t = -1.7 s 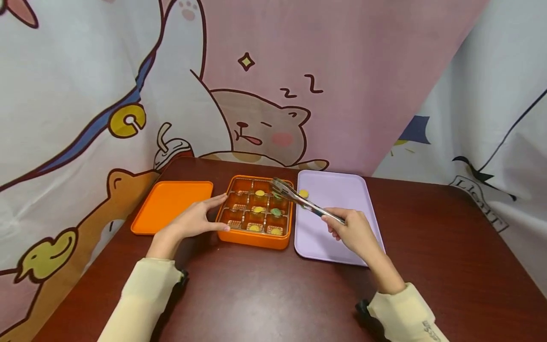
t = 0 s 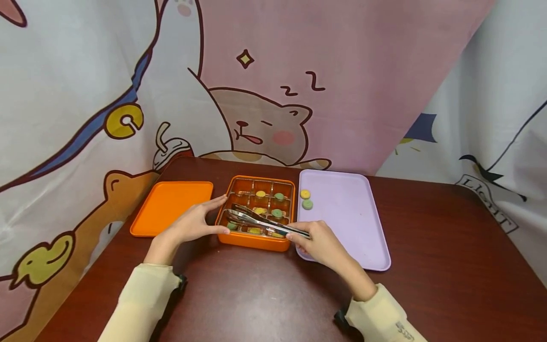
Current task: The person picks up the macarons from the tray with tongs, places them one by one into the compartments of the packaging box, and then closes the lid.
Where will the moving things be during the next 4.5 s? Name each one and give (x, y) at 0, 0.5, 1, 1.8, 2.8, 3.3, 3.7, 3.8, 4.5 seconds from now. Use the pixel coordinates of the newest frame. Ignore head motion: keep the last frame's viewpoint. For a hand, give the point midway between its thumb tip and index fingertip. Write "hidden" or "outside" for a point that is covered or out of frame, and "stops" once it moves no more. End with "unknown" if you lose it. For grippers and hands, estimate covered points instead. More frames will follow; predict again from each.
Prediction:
metal tongs: (269, 223) (276, 217) (292, 213) (324, 214) (341, 219) stops
right hand: (291, 235) (299, 232) (314, 227) (344, 229) (362, 236) stops

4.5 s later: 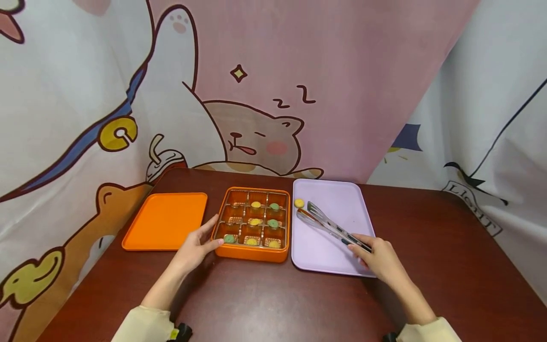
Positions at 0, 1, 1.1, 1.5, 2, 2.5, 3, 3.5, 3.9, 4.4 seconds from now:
metal tongs: (335, 228) (335, 228) (334, 228) (333, 225) (332, 220) (327, 217) (319, 216) (306, 215) (292, 215) (272, 216)
green macaron: (309, 211) (305, 211) (304, 211) (302, 206) (300, 202) (296, 199) (289, 198) (275, 198) (262, 199) (242, 203)
right hand: (355, 242) (354, 243) (354, 242) (353, 239) (351, 235) (346, 232) (338, 229) (326, 229) (313, 229) (294, 230)

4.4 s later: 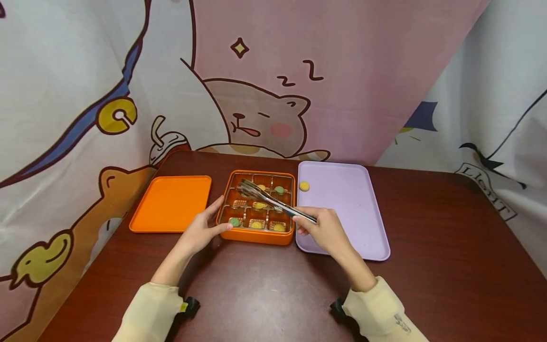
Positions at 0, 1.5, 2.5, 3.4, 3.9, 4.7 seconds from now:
metal tongs: (277, 202) (279, 205) (329, 195) (333, 199) (334, 199) (316, 189)
green macaron: (245, 189) (238, 205) stops
yellow macaron: (304, 186) (304, 186) (304, 186) (305, 184) (307, 182) (286, 171)
right hand: (299, 216) (300, 217) (348, 206) (353, 210) (355, 208) (335, 200)

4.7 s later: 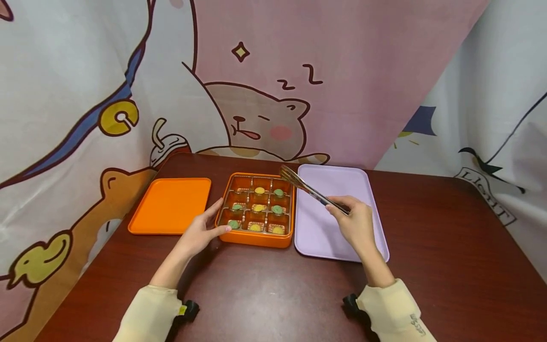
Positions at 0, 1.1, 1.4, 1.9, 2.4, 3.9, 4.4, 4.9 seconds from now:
metal tongs: (315, 192) (275, 192) (278, 190) (314, 189) (360, 201) (385, 226) (390, 229) (390, 229)
yellow macaron: (285, 173) (246, 181) (241, 190) stops
left hand: (232, 212) (232, 212) (232, 211) (232, 213) (232, 212) (232, 210) (209, 195) (177, 196)
right hand: (333, 202) (294, 198) (296, 199) (333, 200) (381, 211) (388, 221) (316, 207) (217, 229)

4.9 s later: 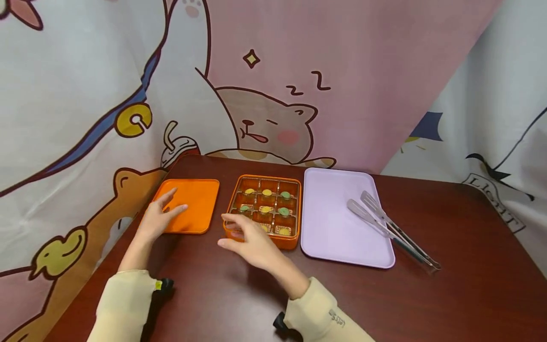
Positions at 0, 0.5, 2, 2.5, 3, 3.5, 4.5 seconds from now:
orange box lid: (183, 204) (183, 204) (175, 217) (201, 199) (238, 174) (252, 186) (266, 199)
left hand: (187, 196) (172, 203) (142, 221) (168, 201) (200, 177) (219, 177) (240, 192)
right hand: (226, 228) (205, 238) (212, 234) (244, 205) (288, 187) (300, 185) (304, 199)

